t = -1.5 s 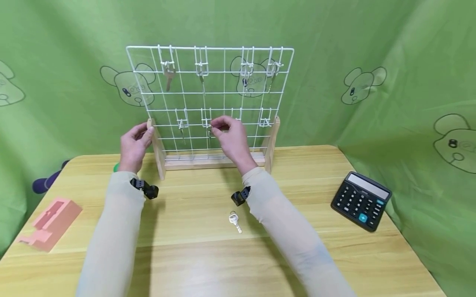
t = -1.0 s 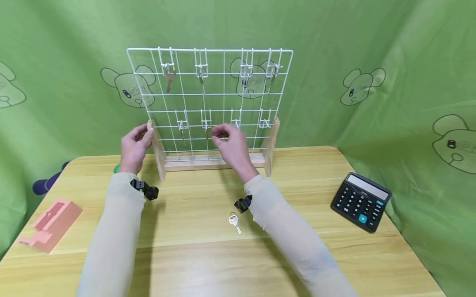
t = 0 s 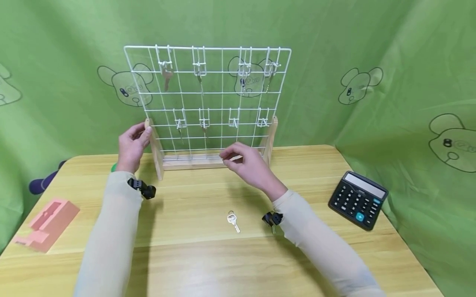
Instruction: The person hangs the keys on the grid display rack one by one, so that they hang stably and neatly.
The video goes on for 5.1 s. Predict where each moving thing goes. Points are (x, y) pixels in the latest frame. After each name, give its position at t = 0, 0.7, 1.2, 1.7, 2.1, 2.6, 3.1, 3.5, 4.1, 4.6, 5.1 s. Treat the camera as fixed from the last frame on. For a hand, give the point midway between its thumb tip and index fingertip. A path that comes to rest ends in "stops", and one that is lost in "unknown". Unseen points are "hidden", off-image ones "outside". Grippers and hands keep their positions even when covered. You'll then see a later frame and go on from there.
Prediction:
silver key with ring: (233, 220) (233, 220) (233, 220) (233, 220) (233, 220) (233, 221) (233, 221) (235, 215) (236, 205) (236, 202) (237, 192)
right hand: (234, 159) (237, 181) (241, 192) (243, 203) (240, 208) (242, 210) (243, 210) (244, 204) (247, 196) (248, 193) (250, 182)

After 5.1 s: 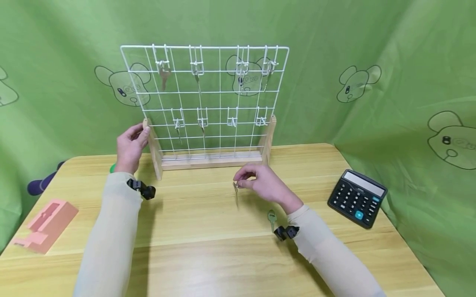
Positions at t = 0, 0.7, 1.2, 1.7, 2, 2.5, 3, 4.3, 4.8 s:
silver key with ring: (237, 191) (237, 179) (238, 168) (237, 157) (236, 151) (235, 138) (235, 134) stops
right hand: (249, 182) (249, 171) (250, 160) (251, 149) (249, 142) (250, 130) (249, 125) (253, 139) (257, 146)

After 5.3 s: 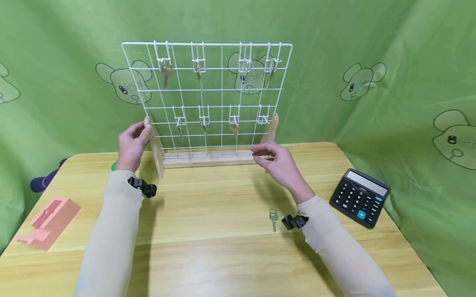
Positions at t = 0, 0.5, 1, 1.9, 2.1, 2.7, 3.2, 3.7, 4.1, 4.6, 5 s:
darker metal key with ring: (274, 219) (274, 219) (274, 219) (274, 219) (274, 219) (274, 221) (276, 222) (271, 213) (267, 202) (265, 191) (264, 187)
right hand: (264, 153) (268, 162) (272, 178) (282, 206) (283, 207) (286, 209) (286, 210) (280, 201) (278, 191) (276, 182) (275, 178)

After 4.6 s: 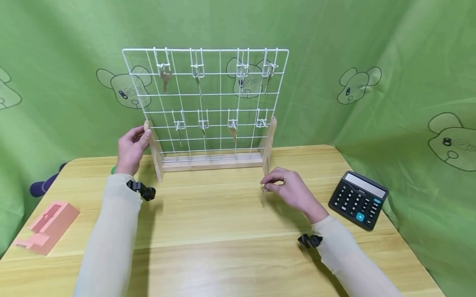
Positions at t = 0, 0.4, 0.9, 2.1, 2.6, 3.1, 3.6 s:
darker metal key with ring: (263, 193) (262, 189) (263, 177) (264, 154) (267, 141) (267, 135) (267, 134)
right hand: (275, 184) (273, 180) (274, 167) (279, 144) (281, 133) (282, 127) (280, 127)

